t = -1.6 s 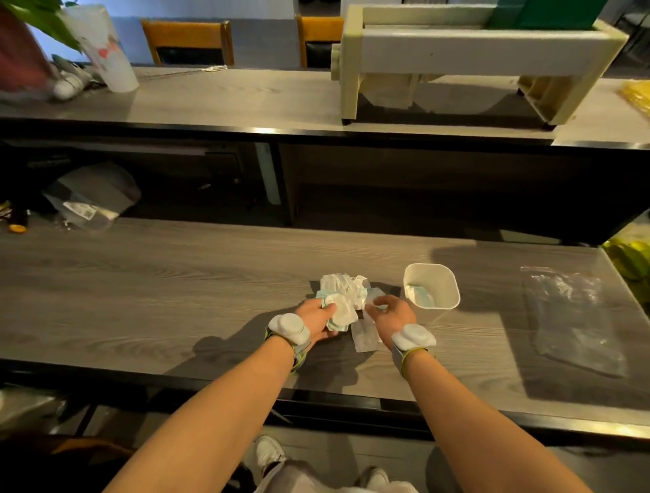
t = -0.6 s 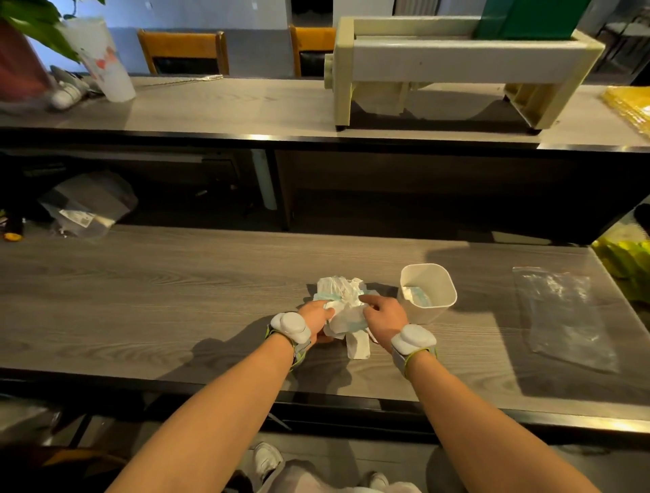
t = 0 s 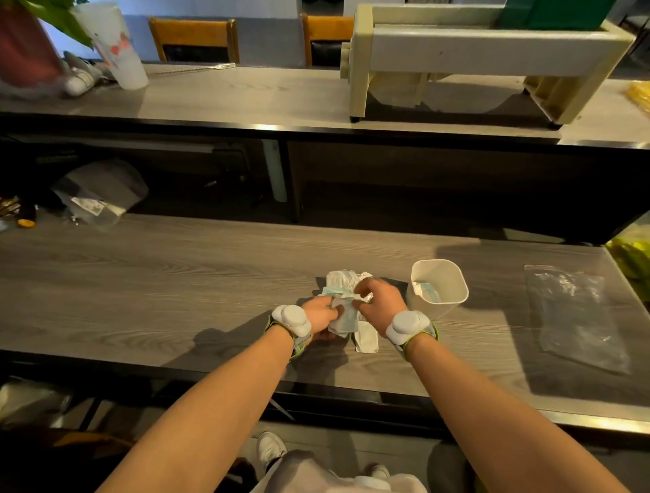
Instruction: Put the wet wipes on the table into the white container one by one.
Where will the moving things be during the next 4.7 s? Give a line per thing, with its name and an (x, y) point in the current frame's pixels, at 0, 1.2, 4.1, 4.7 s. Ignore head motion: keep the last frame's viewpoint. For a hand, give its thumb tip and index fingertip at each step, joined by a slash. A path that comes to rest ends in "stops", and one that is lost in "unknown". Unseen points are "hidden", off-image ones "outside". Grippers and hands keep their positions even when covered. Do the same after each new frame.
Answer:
bunch of wet wipe packets: (344, 311) (345, 305) (426, 291) (426, 291)
left hand: (338, 313)/(344, 310) (333, 303)/(334, 308) (388, 288)/(386, 297) (331, 320)/(334, 325)
right hand: (355, 303)/(357, 293) (346, 314)/(356, 316) (425, 264)/(413, 265) (360, 340)/(371, 327)

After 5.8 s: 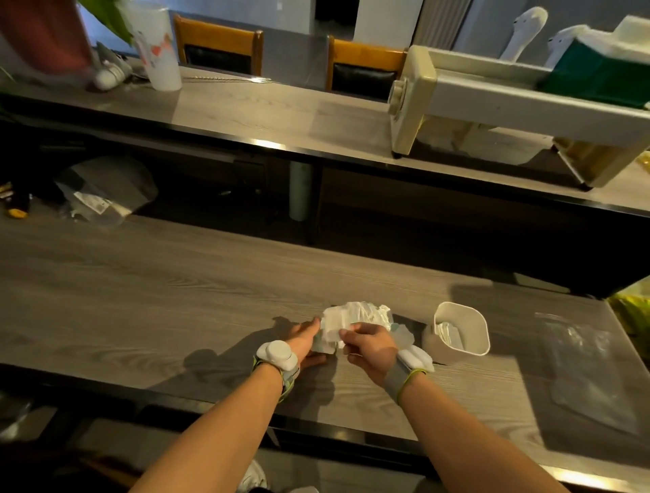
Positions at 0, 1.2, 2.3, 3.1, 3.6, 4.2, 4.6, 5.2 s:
bunch of wet wipe packets: (334, 328) (339, 325) (476, 326) (449, 328) (451, 333) stops
left hand: (322, 316)/(320, 324) (329, 305)/(325, 315) (436, 317)/(440, 318) (438, 332)/(434, 336) (391, 315)/(395, 318) (342, 314)/(357, 294) (344, 323)/(347, 321) (361, 317)/(363, 325)
right hand: (339, 335)/(346, 336) (343, 331)/(346, 332) (480, 325)/(484, 333) (463, 327)/(462, 325) (442, 301)/(432, 301) (385, 335)/(383, 334) (365, 328)/(369, 314) (366, 340)/(367, 311)

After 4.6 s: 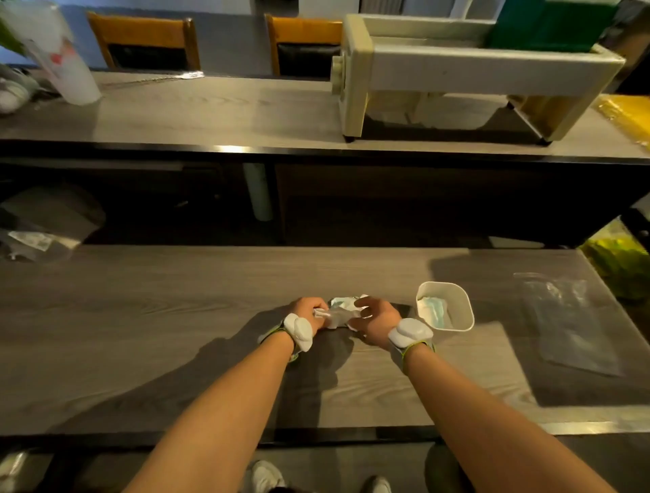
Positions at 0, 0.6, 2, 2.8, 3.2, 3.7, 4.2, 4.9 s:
bunch of wet wipe packets: (339, 315) (343, 321) (328, 322) (325, 324) (310, 324) (335, 313) (397, 286) (427, 304)
left hand: (326, 322)/(329, 319) (341, 314)/(345, 321) (331, 322)/(328, 319) (327, 322)/(329, 319) (307, 321)/(306, 318) (336, 298)/(339, 304) (390, 273)/(399, 284) (399, 314)/(413, 314)
right hand: (347, 324)/(350, 309) (349, 337)/(346, 307) (381, 340)/(390, 327) (328, 329)/(331, 297) (360, 323)/(360, 314) (343, 326)/(349, 332) (406, 285)/(409, 297) (432, 306)/(441, 303)

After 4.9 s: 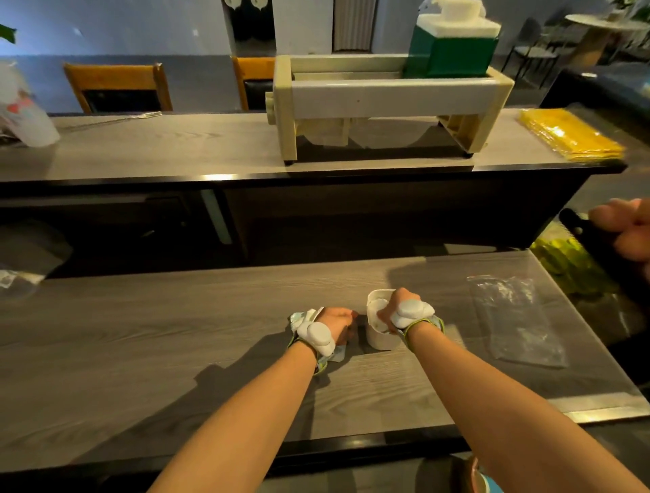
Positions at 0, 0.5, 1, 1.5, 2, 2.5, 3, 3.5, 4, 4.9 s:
bunch of wet wipe packets: hidden hidden (322, 350) (296, 338) (273, 346) (304, 333) (306, 341) (305, 341) (303, 333) (329, 322)
left hand: (350, 323)/(361, 322) (315, 325)/(327, 329) (293, 355)/(302, 363) (292, 332)/(292, 331) (273, 337)/(277, 334) (298, 327)/(302, 325) (293, 335)/(294, 331) (295, 338)/(301, 335) (294, 334)/(297, 327) (319, 303)/(329, 315)
right hand: (378, 312)/(389, 309) (343, 318)/(342, 316) (327, 366)/(334, 355) (312, 334)/(315, 335) (312, 339)/(325, 321) (308, 338)/(301, 325) (321, 347)/(314, 329) (319, 343)/(314, 330) (303, 319)/(303, 324) (322, 309)/(328, 323)

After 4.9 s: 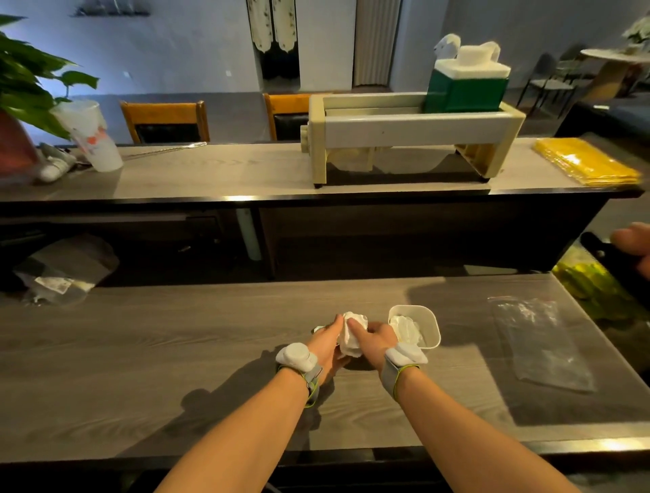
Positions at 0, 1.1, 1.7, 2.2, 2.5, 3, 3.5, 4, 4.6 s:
bunch of wet wipe packets: (352, 333) (402, 325) stops
bunch of wet wipe packets: hidden (327, 334) (327, 334) (323, 342) (326, 348) (331, 341) (310, 347) (289, 342) (297, 336)
left hand: (343, 314)/(353, 327) (370, 340)/(374, 340) (316, 344)/(321, 338) (315, 347)/(316, 338) (314, 353)/(316, 345) (322, 344)/(324, 342) (311, 347)/(309, 342) (291, 347)/(286, 339) (292, 322)/(300, 334)
right hand: (347, 320)/(352, 334) (403, 314)/(417, 322) (341, 338)/(346, 321) (329, 349)/(335, 341) (337, 358)/(336, 357) (346, 347)/(338, 335) (326, 322)/(325, 333) (329, 355)/(330, 341) (300, 334)/(302, 337)

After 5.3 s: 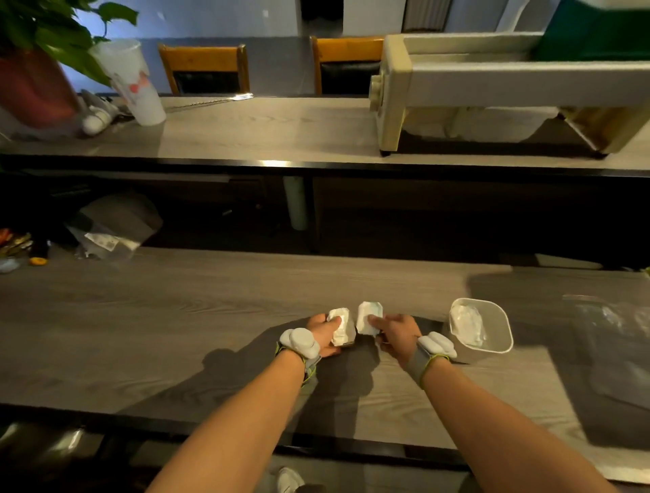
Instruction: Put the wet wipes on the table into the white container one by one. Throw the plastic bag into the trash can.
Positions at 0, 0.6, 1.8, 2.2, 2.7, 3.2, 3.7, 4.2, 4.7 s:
white plastic container: (478, 329) (478, 329) (478, 329) (443, 322) (337, 273) (335, 262) (335, 262) (335, 262) hidden
bunch of wet wipe packets: (342, 326) (449, 299) (467, 322) (432, 312) (330, 267) (328, 254) (328, 254) (328, 254) hidden
left hand: (341, 319)/(341, 319) (448, 285)/(449, 293) (439, 340)/(440, 313) (424, 343)/(413, 307) (326, 295)/(322, 281) (324, 284)/(315, 273) (413, 341)/(404, 331) (597, 376)/(583, 345) (609, 373)/(626, 328)
right hand: (368, 323)/(374, 330) (451, 306)/(459, 296) (519, 348)/(508, 338) (455, 347)/(455, 325) (350, 289)/(352, 278) (347, 283)/(355, 265) (436, 344)/(433, 332) (617, 382)/(618, 366) (631, 368)/(630, 317)

